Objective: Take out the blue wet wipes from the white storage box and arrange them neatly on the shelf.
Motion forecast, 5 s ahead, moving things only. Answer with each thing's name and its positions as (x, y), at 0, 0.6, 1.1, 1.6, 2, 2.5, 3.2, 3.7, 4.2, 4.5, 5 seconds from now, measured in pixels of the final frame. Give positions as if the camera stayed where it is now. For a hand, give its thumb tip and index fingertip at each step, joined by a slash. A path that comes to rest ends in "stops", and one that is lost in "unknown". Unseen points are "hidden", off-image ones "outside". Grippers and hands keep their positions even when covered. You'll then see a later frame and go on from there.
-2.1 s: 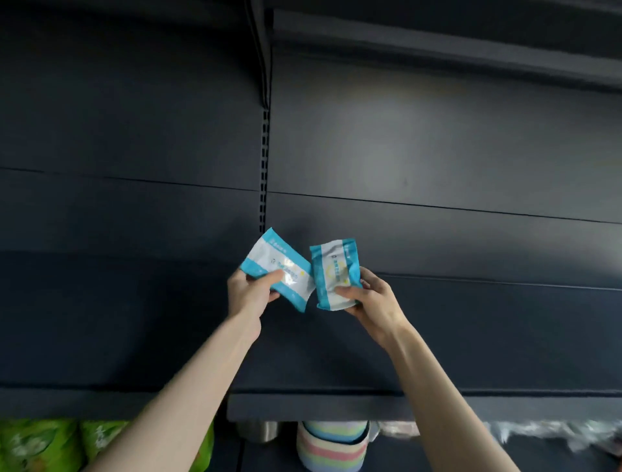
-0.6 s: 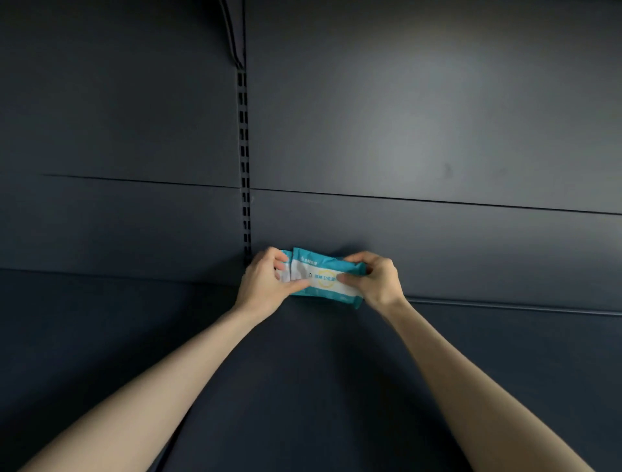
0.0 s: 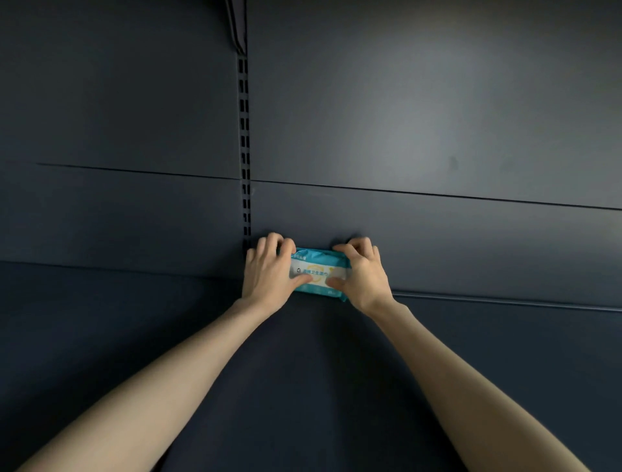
blue wet wipes pack: (319, 272) (314, 271) (314, 268) (301, 253) stops
left hand: (310, 281)/(289, 255) (306, 275)/(294, 244) (315, 284)/(308, 275) outside outside outside outside outside outside outside unknown
right hand: (329, 276)/(335, 243) (328, 277)/(333, 242) (376, 289)/(373, 285) outside outside outside outside outside outside outside unknown

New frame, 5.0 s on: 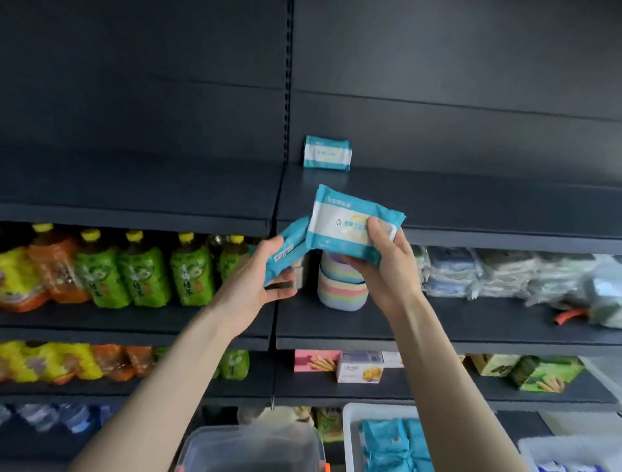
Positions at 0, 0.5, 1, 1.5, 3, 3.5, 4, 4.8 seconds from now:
blue wet wipes pack: (289, 249) (304, 156) (316, 153) (315, 149) (328, 142) hidden hidden hidden
blue wet wipes pack: (354, 225) (350, 145) (354, 138) (354, 139) (329, 154) stops
left hand: (281, 241)/(296, 244) (319, 179)/(307, 139) (315, 159)/(308, 144) (308, 158)/(304, 145) (319, 162)/(312, 138) (319, 156)/(312, 137) (318, 165)/(313, 133) (317, 158)/(310, 129)
right hand: (368, 220)/(364, 213) (361, 134)/(358, 134) (360, 132)/(361, 130) (359, 139)/(361, 133) (339, 162)/(348, 141) (338, 160)/(348, 135) (339, 167)/(341, 135) (338, 163)/(340, 136)

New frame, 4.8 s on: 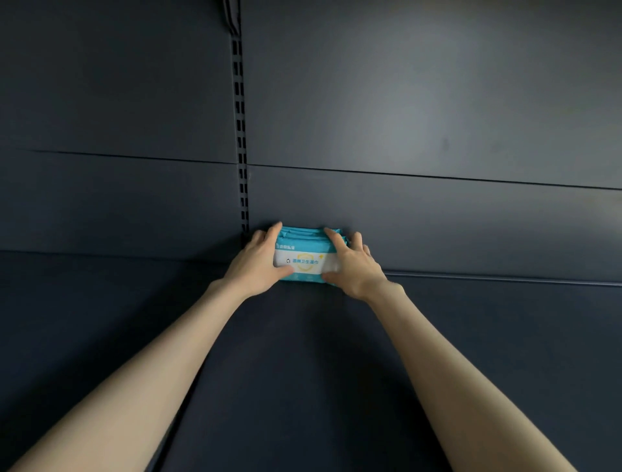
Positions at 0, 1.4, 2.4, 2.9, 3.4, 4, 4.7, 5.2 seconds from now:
blue wet wipes pack: hidden outside outside outside hidden hidden (266, 304) (283, 296)
blue wet wipes pack: hidden outside outside outside outside hidden (353, 277) (342, 261)
left hand: (291, 264)/(279, 217) outside outside outside unknown
right hand: (325, 271)/(327, 226) outside outside outside outside outside (362, 285)/(380, 272) (352, 265)/(367, 252)

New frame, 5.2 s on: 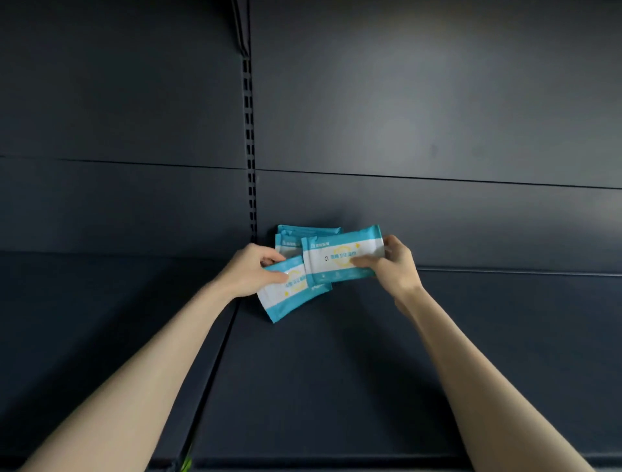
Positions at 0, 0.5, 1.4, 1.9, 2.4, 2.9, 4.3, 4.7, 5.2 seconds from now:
blue wet wipes pack: (292, 287) (278, 247) (286, 259) hidden hidden hidden hidden hidden hidden
blue wet wipes pack: (343, 255) (351, 247) (329, 262) (310, 264) (312, 264) (307, 264) (311, 265) (313, 271) (313, 271)
left hand: (286, 278)/(288, 264) (273, 246)/(273, 236) (294, 288)/(286, 255) (296, 275)/(278, 248) (296, 275)/(281, 251) (293, 272)/(271, 233) (285, 263)/(272, 242) outside outside
right hand: (353, 259)/(366, 247) (360, 257)/(368, 241) (336, 271)/(348, 253) (323, 282)/(343, 228) (327, 277)/(340, 229) (321, 277)/(336, 231) (347, 256)/(357, 231) outside outside

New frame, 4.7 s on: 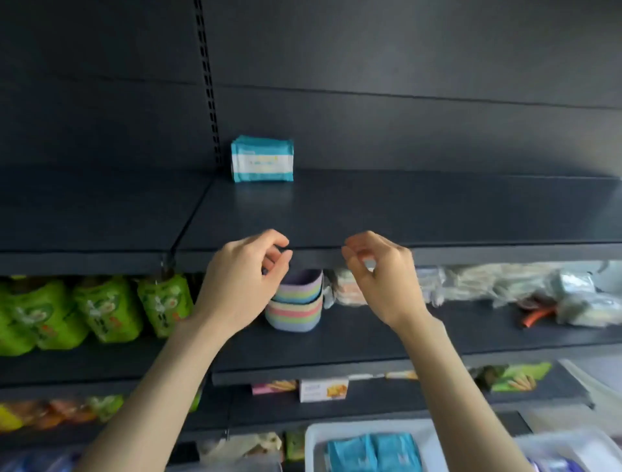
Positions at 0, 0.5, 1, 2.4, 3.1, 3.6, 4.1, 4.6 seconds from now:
blue wet wipes pack: hidden outside outside outside outside (254, 450) (170, 269) (221, 159)
blue wet wipes pack: hidden outside outside outside (425, 462) (299, 421) (227, 268) (278, 161)
left hand: (290, 250)/(286, 247) (395, 447)/(395, 443) outside outside outside (246, 437)/(247, 404) (174, 254)/(191, 229) (228, 139)/(223, 156)
right hand: (347, 246)/(344, 248) (447, 436)/(442, 436) outside outside outside/(427, 454) (316, 406)/(300, 412) (205, 268)/(201, 264) (267, 144)/(281, 142)

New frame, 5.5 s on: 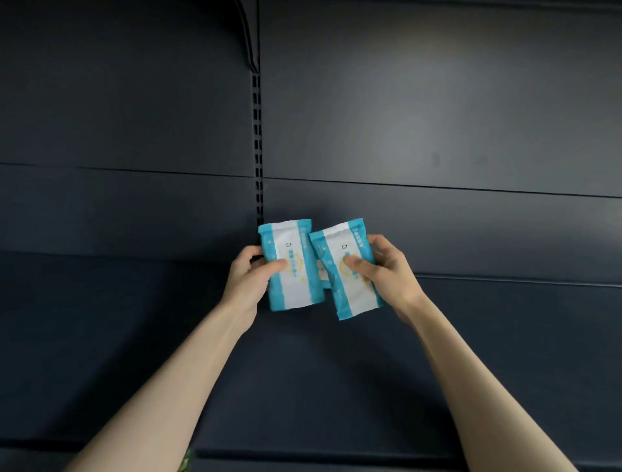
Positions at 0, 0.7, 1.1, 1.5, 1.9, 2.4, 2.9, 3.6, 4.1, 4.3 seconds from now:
blue wet wipes pack: (292, 265) (304, 276) (290, 273) hidden hidden hidden hidden hidden hidden hidden
blue wet wipes pack: (348, 268) (347, 275) (335, 280) (316, 279) (313, 277) (317, 278) (317, 278) (364, 349) hidden hidden
left hand: (286, 261)/(276, 249) (291, 284)/(287, 273) (293, 293)/(273, 247) (305, 286)/(284, 252) (301, 286)/(290, 265) (303, 286)/(290, 250) (291, 269)/(279, 256) outside outside outside
right hand: (346, 258)/(349, 246) (348, 271)/(351, 251) (333, 275)/(335, 259) (326, 291)/(342, 232) (330, 292)/(336, 238) (334, 292)/(338, 238) (342, 270)/(350, 235) outside outside outside

